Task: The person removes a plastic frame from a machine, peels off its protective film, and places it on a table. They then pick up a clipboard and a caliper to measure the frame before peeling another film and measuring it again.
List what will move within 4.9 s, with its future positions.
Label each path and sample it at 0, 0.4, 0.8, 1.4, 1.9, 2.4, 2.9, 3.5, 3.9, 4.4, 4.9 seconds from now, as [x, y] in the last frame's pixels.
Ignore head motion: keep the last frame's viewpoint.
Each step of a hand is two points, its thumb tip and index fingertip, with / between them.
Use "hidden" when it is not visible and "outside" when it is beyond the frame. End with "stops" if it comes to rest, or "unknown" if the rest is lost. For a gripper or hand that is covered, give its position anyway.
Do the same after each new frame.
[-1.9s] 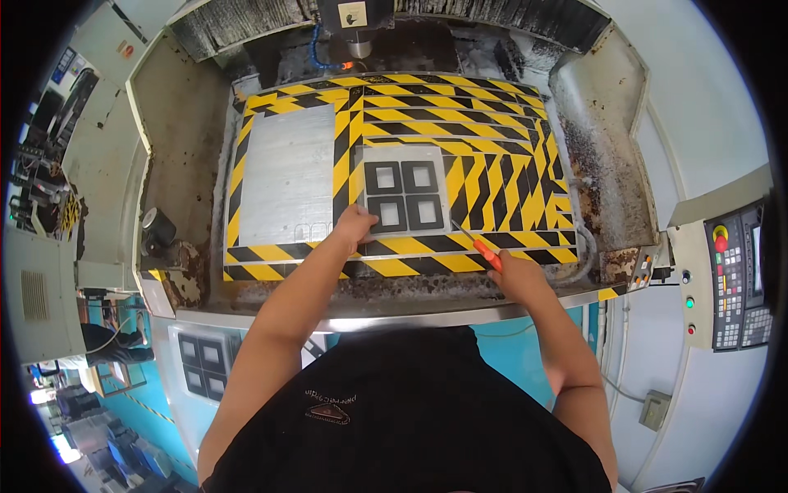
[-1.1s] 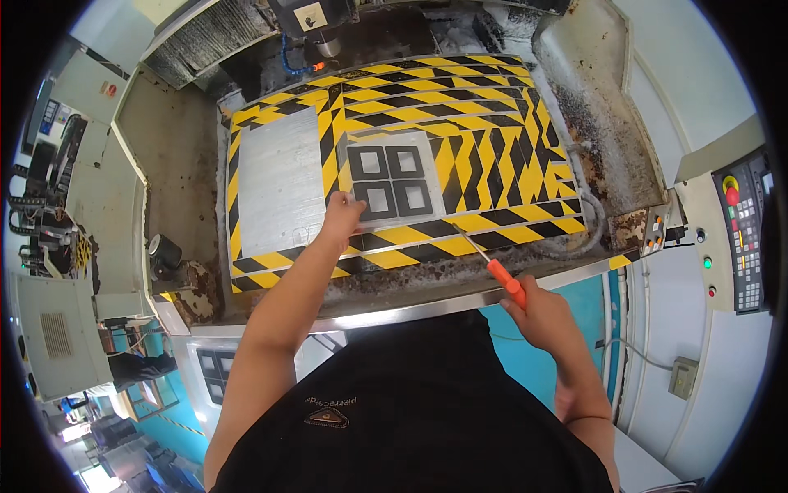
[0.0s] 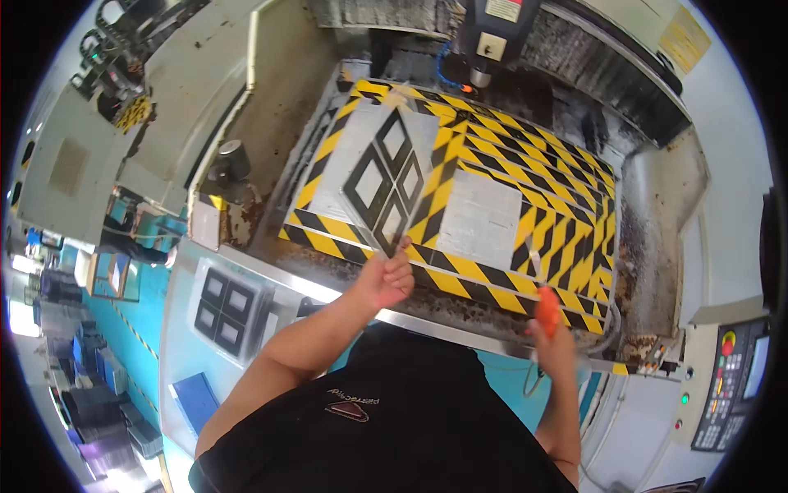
black four-window plastic frame sheet: [387, 182] [483, 238] [490, 232] [477, 229] [466, 227] [473, 238] [470, 250] [428, 238] [395, 252] [239, 371] [289, 475]
orange air blow gun: [547, 308] [591, 369] stops
clear protective film: hidden hidden hidden hidden [461, 208] [491, 183] [517, 205] [532, 206] [531, 220] [469, 347] [438, 394]
left hand: [396, 245]/[404, 241] [448, 239]/[459, 227] [450, 228]/[468, 231] [437, 231]/[449, 236] [446, 234]/[455, 230] [440, 243]/[448, 234] [434, 244]/[449, 215] [437, 207]/[435, 213] [402, 212]/[404, 214] [201, 368]/[205, 354] [276, 475]/[274, 470]
right hand: [533, 324]/[543, 313] [518, 299]/[537, 270] [461, 265]/[465, 253] [451, 243]/[457, 244] [468, 217]/[471, 215] [519, 182]/[520, 186] [555, 209]/[560, 213] [594, 221]/[581, 227] [630, 283]/[614, 285] [634, 404]/[619, 405] [446, 384]/[444, 376]

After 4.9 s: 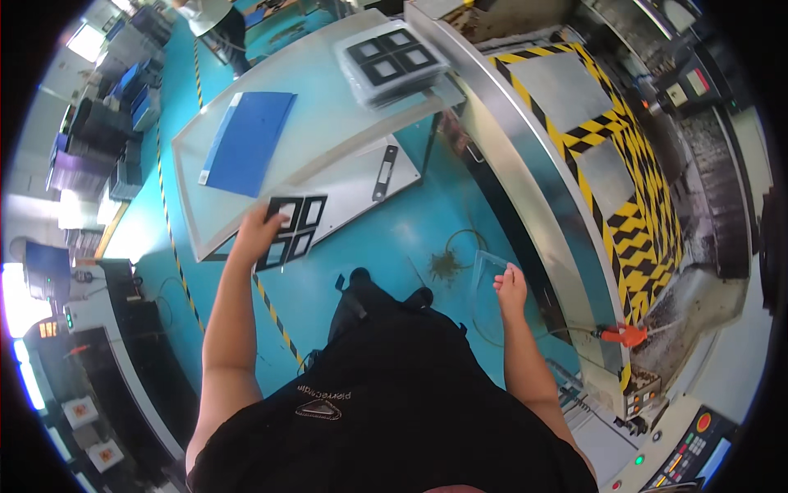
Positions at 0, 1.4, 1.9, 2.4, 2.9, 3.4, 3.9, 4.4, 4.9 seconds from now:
black four-window plastic frame sheet: [293, 230] [301, 207] [234, 125] [303, 175] [324, 206] [328, 215] [290, 264] [280, 257] [194, 195]
orange air blow gun: [627, 335] [627, 335] [627, 335] [627, 335] [627, 335] [634, 294] [449, 320] [637, 226] [622, 285]
clear protective film: [490, 274] [431, 216] [506, 296] [560, 231] hidden hidden hidden hidden hidden
left hand: [281, 217]/[281, 214] [275, 166]/[281, 165] [198, 116]/[203, 114] [268, 155]/[272, 151] [300, 192]/[306, 189] [324, 197]/[327, 179] [297, 276]/[317, 264] [263, 262]/[268, 245] [185, 183]/[190, 173]
right hand: [507, 266]/[506, 261] [491, 223]/[500, 224] [545, 307]/[544, 313] [618, 239]/[618, 236] [653, 334]/[662, 331] [617, 294]/[615, 289] [452, 333]/[463, 311] [623, 227]/[632, 222] [313, 210]/[318, 192]

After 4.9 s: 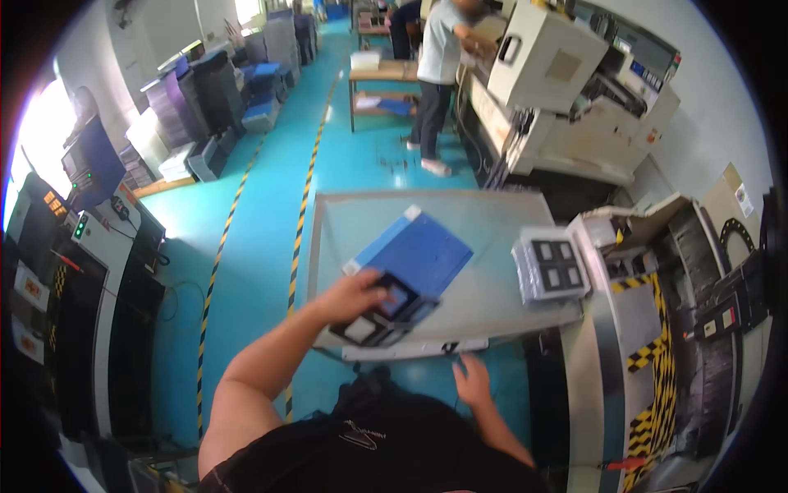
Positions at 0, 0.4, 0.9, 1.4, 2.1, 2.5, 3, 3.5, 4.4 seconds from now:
black four-window plastic frame sheet: [387, 312] [296, 283] [340, 261] [309, 281] [336, 312] [278, 336] [299, 327] [336, 299] [347, 270]
orange air blow gun: [628, 463] [628, 463] [628, 463] [628, 463] [617, 363] [496, 289] [417, 338] [507, 440] [506, 369]
blue folder: [416, 256] [413, 262] [477, 288] [456, 274] stops
left hand: [383, 293]/[389, 285] [291, 259]/[298, 253] [316, 232]/[323, 228] [305, 254]/[310, 249] [323, 290]/[325, 280] [259, 319]/[259, 308] [274, 308]/[276, 298] [320, 276]/[321, 269] [354, 322]/[358, 321]
right hand: [455, 367]/[463, 353] [410, 326]/[420, 300] [486, 328]/[507, 314] [600, 458]/[618, 462] [608, 372]/[609, 365] [500, 309]/[506, 292] [419, 348]/[412, 328] [489, 429]/[491, 429] [505, 392]/[503, 374]

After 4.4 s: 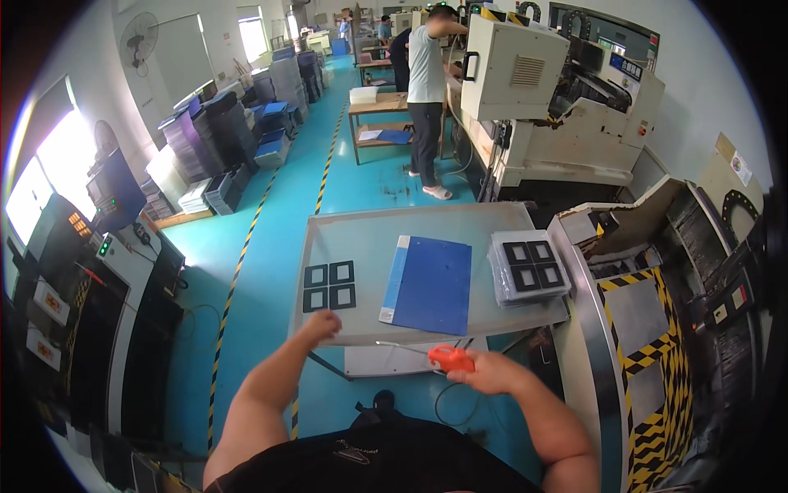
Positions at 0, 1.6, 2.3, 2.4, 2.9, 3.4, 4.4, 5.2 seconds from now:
orange air blow gun: [451, 359] [449, 418] [440, 388] [444, 365] [433, 320] [417, 280] [448, 293] [373, 292]
left hand: [333, 327]/[338, 327] [292, 374]/[294, 375] [325, 373]/[326, 372] [332, 343]/[333, 339] [351, 316]/[349, 295] unknown
right hand: [450, 381]/[455, 367] [446, 430]/[450, 425] [437, 404]/[447, 406] [441, 378]/[446, 379] [424, 330]/[435, 329] [414, 289]/[433, 288] [435, 300]/[449, 297] [372, 297]/[387, 292]

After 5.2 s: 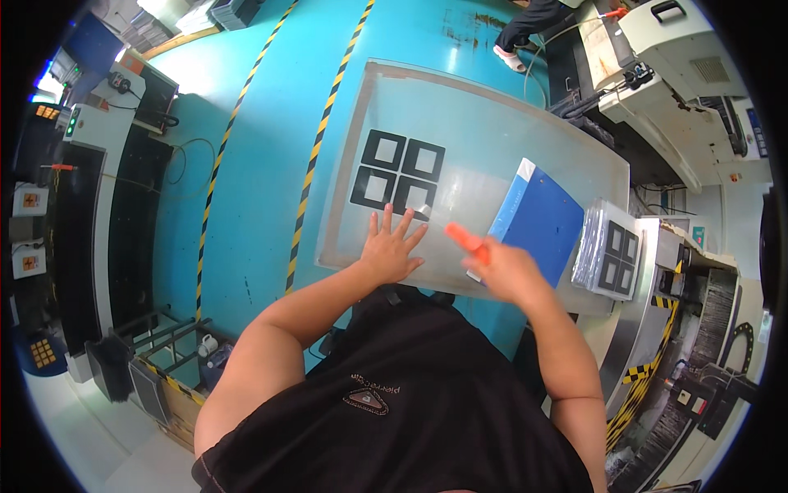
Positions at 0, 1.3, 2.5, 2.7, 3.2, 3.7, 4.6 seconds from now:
orange air blow gun: [467, 242] [491, 326] [528, 458] [524, 445] [558, 444] [557, 429] [570, 470]
right hand: [469, 261]/[486, 249] [485, 344]/[492, 332] [522, 459]/[524, 453] [518, 450]/[520, 444] [551, 451]/[548, 443] [549, 440]/[551, 427] outside

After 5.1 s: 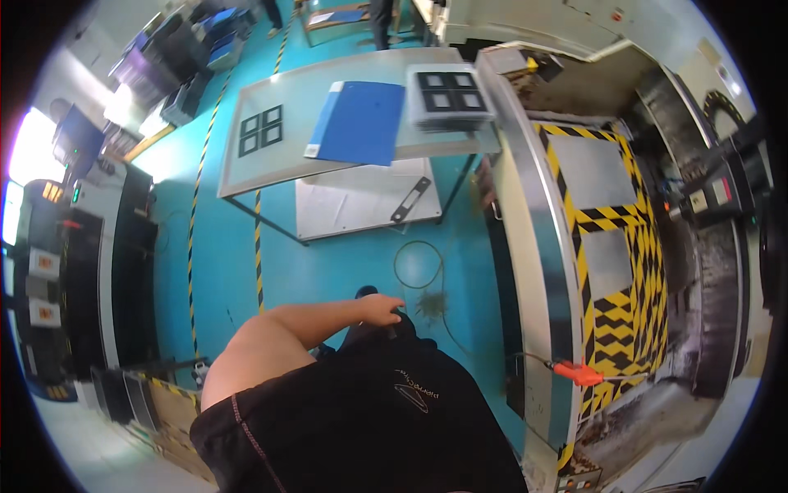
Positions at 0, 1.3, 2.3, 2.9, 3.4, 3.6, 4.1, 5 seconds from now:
black four-window plastic frame sheet: [261, 129] [245, 160] [220, 65] [210, 67] [194, 79] [197, 81] [200, 81] [203, 101]
left hand: [399, 322]/[405, 306] [246, 188]/[252, 189] [235, 109]/[245, 95] [247, 112]/[250, 101] [254, 110]/[256, 99] [257, 111]/[259, 99] [259, 115]/[262, 103] [231, 113]/[259, 94]

